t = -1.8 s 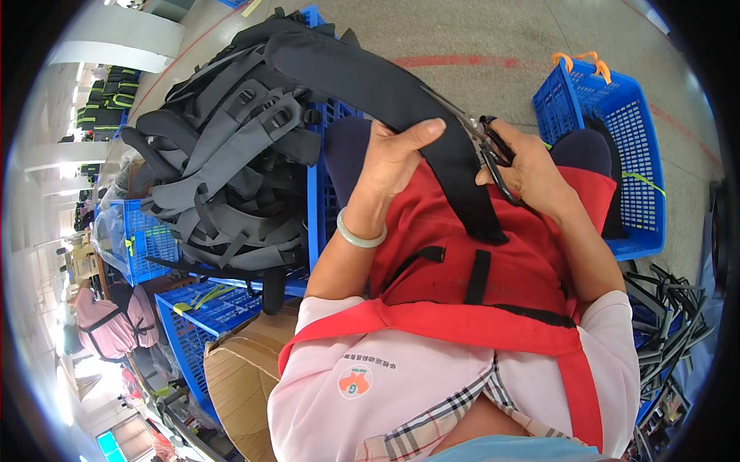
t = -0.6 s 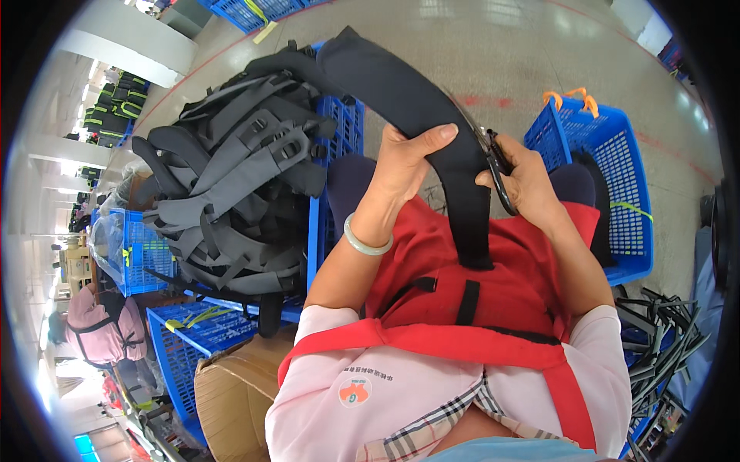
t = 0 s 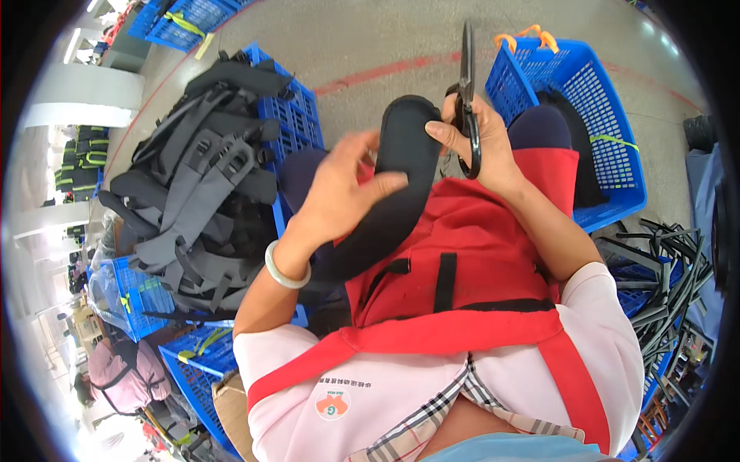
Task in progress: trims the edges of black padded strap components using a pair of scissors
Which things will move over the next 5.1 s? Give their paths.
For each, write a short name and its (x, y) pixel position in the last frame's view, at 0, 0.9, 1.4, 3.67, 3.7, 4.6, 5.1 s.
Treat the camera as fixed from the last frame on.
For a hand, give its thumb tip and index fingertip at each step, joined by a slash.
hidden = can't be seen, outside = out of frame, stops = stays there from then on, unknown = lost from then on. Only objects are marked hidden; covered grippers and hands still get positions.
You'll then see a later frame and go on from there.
black-handled scissors: (466, 102) (425, 161) (433, 160) (500, 151) (499, 151) (442, 156) (512, 85)
black padded strap: (395, 196) (375, 202) (376, 203) (407, 237) (406, 237) (421, 231) (405, 156)
left hand: (398, 179)/(382, 143) (364, 128)/(370, 124) (369, 131)/(374, 127) (443, 177)/(447, 171) (444, 179)/(448, 173) (430, 158)/(424, 142) (462, 221)/(472, 209)
right hand: (427, 126)/(447, 121) (418, 214)/(440, 169) (428, 207)/(441, 174) (510, 193)/(513, 149) (511, 194)/(514, 149) (433, 185)/(439, 171) (472, 101)/(467, 94)

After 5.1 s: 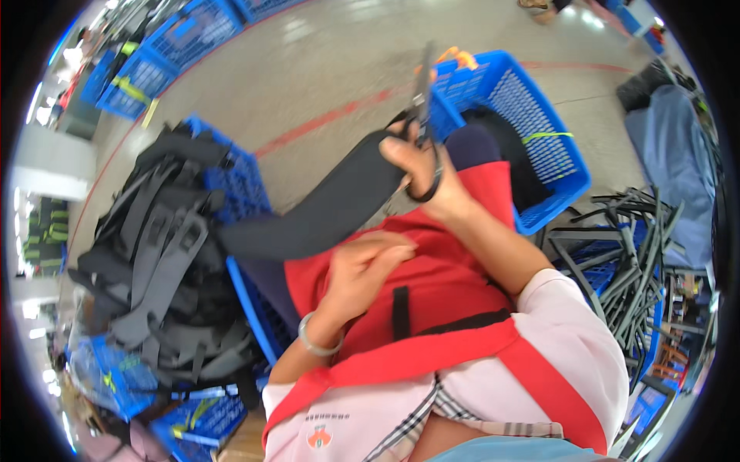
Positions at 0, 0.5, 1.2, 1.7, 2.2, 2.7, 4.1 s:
black-handled scissors: (421, 118) (456, 135) (383, 181) (375, 206) (380, 200) (391, 202) (388, 215)
black padded strap: (335, 208) (345, 222) (260, 204) (266, 198) (269, 195) (273, 193) (278, 196)
left hand: (400, 254)/(408, 241) (415, 224)/(411, 204) (332, 202)/(317, 183) (319, 191)/(310, 174) (326, 180)/(316, 171) (338, 196)/(325, 180) (331, 210)/(318, 196)
right hand: (386, 143)/(382, 137) (424, 172)/(419, 150) (380, 222)/(374, 200) (373, 257)/(382, 217) (375, 252)/(386, 213) (392, 248)/(403, 217) (396, 273)/(398, 217)

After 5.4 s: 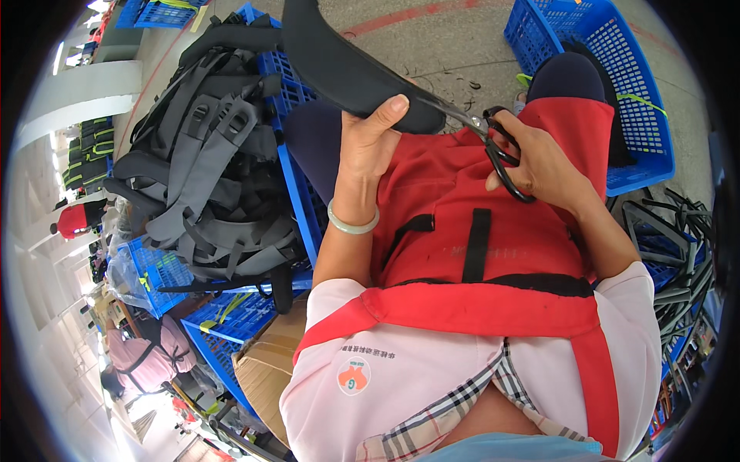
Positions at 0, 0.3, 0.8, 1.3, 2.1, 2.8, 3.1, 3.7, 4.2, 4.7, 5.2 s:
black-handled scissors: (482, 127) (480, 129) (473, 126) (480, 129) (476, 124) (467, 117) (470, 122) (468, 107) (498, 49) (470, 58) (455, 93)
black padded strap: (345, 74) (348, 76) (360, 78) (367, 80) (379, 82) (367, 78) (374, 81) (367, 75) (459, 63) (384, 96) (380, 75)
left hand: (402, 104)/(392, 77) (402, 106)/(391, 80) (421, 113)/(406, 93) (407, 105)/(399, 85) (401, 106)/(404, 82) (409, 108)/(403, 86) (419, 110)/(408, 92) (419, 113)/(412, 89) (470, 155)/(470, 138) (378, 72)/(379, 58) (383, 85)/(380, 65)
right hand: (483, 187)/(499, 139) (479, 180)/(496, 145) (473, 182)/(487, 138) (482, 187)/(494, 138) (474, 167)/(494, 137) (470, 167)/(485, 120) (473, 164)/(483, 125) (474, 137)/(487, 123) (471, 85)/(483, 78) (458, 100)/(457, 81) (476, 144)/(473, 107)

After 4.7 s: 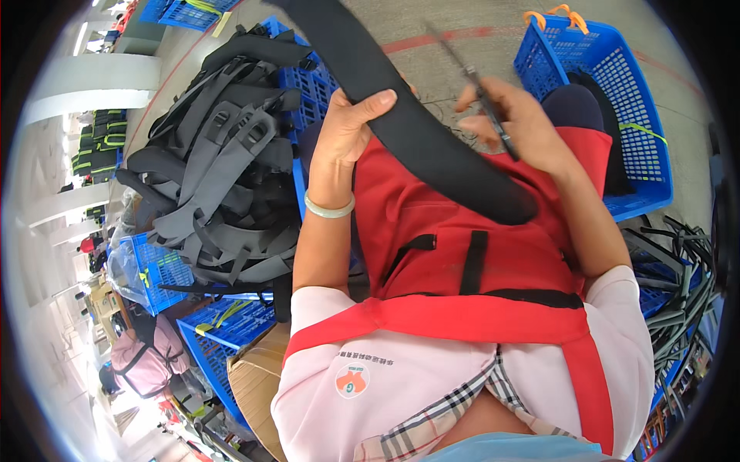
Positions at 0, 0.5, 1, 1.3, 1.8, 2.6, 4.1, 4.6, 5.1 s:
black-handled scissors: (479, 90) (464, 122) (473, 127) (473, 131) (466, 125) (629, 145) (485, 69) (469, 144) (470, 154)
black padded strap: (399, 121) (396, 101) (407, 107) (407, 114) (417, 117) (608, 115) hidden hidden hidden
black padded strap: hidden hidden hidden hidden hidden hidden (324, 55) (363, 103) (366, 114)
left hand: (395, 98)/(397, 85) (399, 111)/(397, 92) (417, 117)/(408, 99) (397, 110)/(399, 92) (412, 110)/(410, 99) (448, 111)/(453, 105) (392, 109)/(385, 87) (379, 102)/(381, 87) (380, 120)/(377, 106)
right hand: (465, 128)/(466, 111) (480, 170)/(478, 136) (474, 160)/(476, 134) (475, 164)/(480, 137) (467, 155)/(472, 138) (626, 128)/(627, 132) (469, 85)/(470, 87) (455, 173)/(467, 160) (462, 183)/(472, 166)

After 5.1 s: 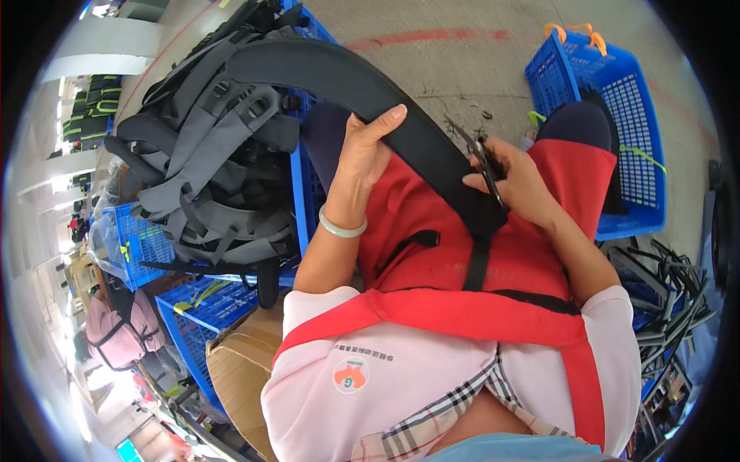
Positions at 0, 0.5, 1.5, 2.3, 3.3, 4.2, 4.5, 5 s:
black-handled scissors: (481, 156) (485, 140) (483, 148) (487, 170) (480, 163) (475, 153) (478, 149) (475, 143)
black padded strap: (382, 100) (390, 107) (419, 122) (399, 108) (396, 107) (399, 107) (403, 113) (403, 106)
left hand: (396, 109)/(394, 93) (409, 116)/(403, 105) (459, 169)/(457, 152) (435, 143)/(432, 126) (433, 142)/(428, 127) (428, 136)/(426, 123) (437, 143)/(435, 130) (420, 119)/(412, 107)
right hand: (469, 183)/(481, 167) (468, 173)/(474, 156) (471, 181)/(479, 163) (479, 213)/(497, 178) (469, 199)/(487, 167) (465, 189)/(482, 158) (465, 187)/(484, 158) (462, 180)/(482, 151)

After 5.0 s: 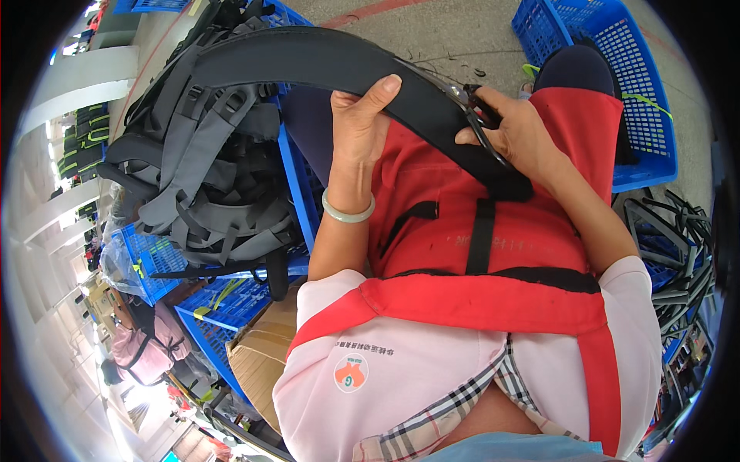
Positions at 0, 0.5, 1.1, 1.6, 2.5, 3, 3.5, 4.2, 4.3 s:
black-handled scissors: (465, 98) (463, 96) (460, 88) (467, 92) (481, 65) (480, 61) (482, 28) (481, 11) (478, 9)
black padded strap: (376, 69) (376, 72) (367, 59) (368, 61) (364, 35) (368, 32) (372, 2) outside outside
left hand: (397, 81)/(386, 69) (413, 96)/(405, 79) (387, 73)/(372, 53) (397, 78)/(382, 57) (399, 53)/(377, 23) (408, 50)/(384, 20) (425, 19)/outside outside outside
right hand: (456, 140)/(474, 107) (456, 141)/(474, 104) (448, 136)/(466, 88) (457, 140)/(470, 100) (473, 115)/(484, 67) (475, 119)/(493, 76) (477, 86)/(490, 37) (474, 70)/(485, 25) (474, 77)/(486, 23)

